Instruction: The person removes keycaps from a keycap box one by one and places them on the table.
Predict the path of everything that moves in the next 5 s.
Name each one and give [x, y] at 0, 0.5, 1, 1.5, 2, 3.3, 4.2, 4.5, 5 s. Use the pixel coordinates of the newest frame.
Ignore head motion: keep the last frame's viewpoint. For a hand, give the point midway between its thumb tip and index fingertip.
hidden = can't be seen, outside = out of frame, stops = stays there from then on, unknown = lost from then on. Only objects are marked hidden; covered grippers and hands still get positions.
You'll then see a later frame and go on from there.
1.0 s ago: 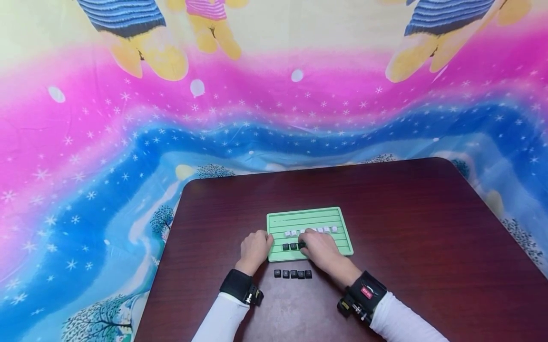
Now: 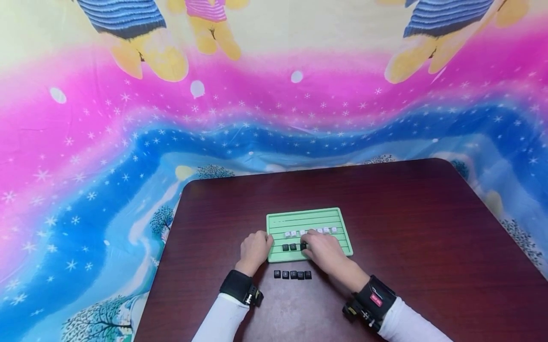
black keycap: [303, 246] [306, 248] [310, 251] [312, 255] [315, 261] [316, 272] stops
right hand: [305, 248] [308, 251] [312, 254] [314, 256] [316, 263] [319, 276] stops

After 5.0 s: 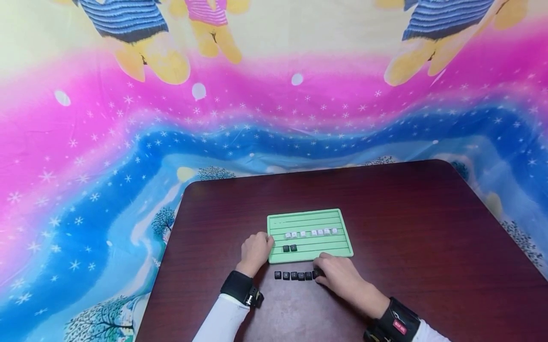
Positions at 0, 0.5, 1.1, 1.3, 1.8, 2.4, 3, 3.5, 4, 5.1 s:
right hand: [320, 276] [320, 271] [316, 260] [316, 257] [313, 252] [310, 248] [308, 246] [305, 245] [303, 245] [299, 244]

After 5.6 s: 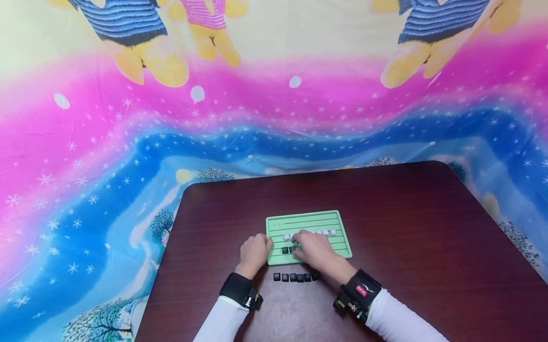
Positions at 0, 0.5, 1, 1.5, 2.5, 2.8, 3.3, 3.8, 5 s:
black keycap: [292, 250] [293, 249] [293, 249] [293, 248] [294, 246] [296, 246] [299, 248] [304, 248] [313, 252]
right hand: [295, 249] [293, 251] [293, 251] [295, 252] [297, 249] [299, 249] [302, 251] [305, 251] [316, 255]

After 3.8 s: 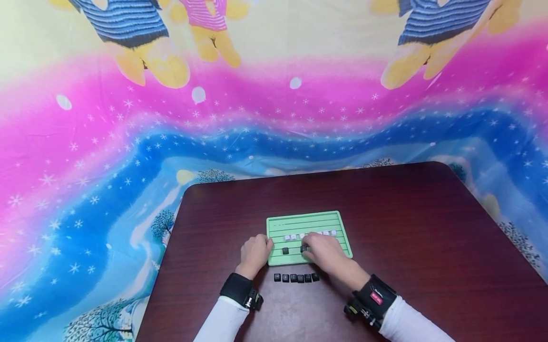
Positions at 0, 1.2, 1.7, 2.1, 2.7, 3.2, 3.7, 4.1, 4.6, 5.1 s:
black keycap: [304, 249] [314, 253] [317, 254] [320, 256] [323, 262] [324, 269] [324, 272] stops
right hand: [305, 251] [316, 255] [320, 257] [322, 260] [325, 267] [327, 272] [327, 274] [327, 275] [327, 275] [325, 271]

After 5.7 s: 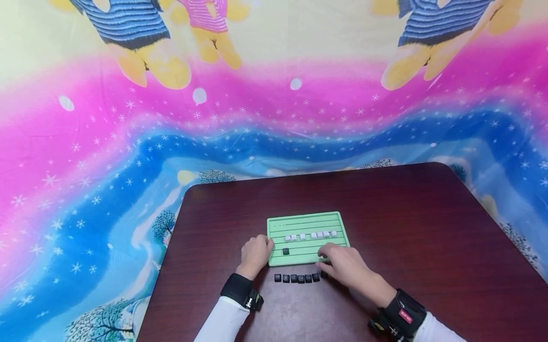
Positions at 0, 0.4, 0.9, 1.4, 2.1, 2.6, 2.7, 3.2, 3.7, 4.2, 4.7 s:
right hand: [321, 262] [318, 256] [312, 253] [309, 251] [301, 249] [295, 251] [295, 250] [291, 250] stops

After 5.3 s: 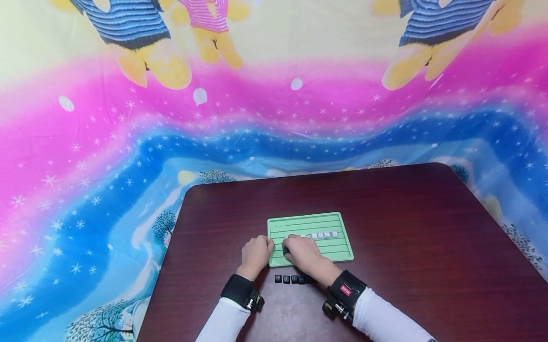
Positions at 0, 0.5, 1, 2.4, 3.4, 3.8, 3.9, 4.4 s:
black keycap: [286, 250] [288, 250] [292, 251] [306, 252] [322, 256] [328, 258] [330, 258] [335, 264]
right hand: [289, 254] [291, 254] [295, 255] [307, 255] [323, 259] [330, 261] [331, 261] [338, 269]

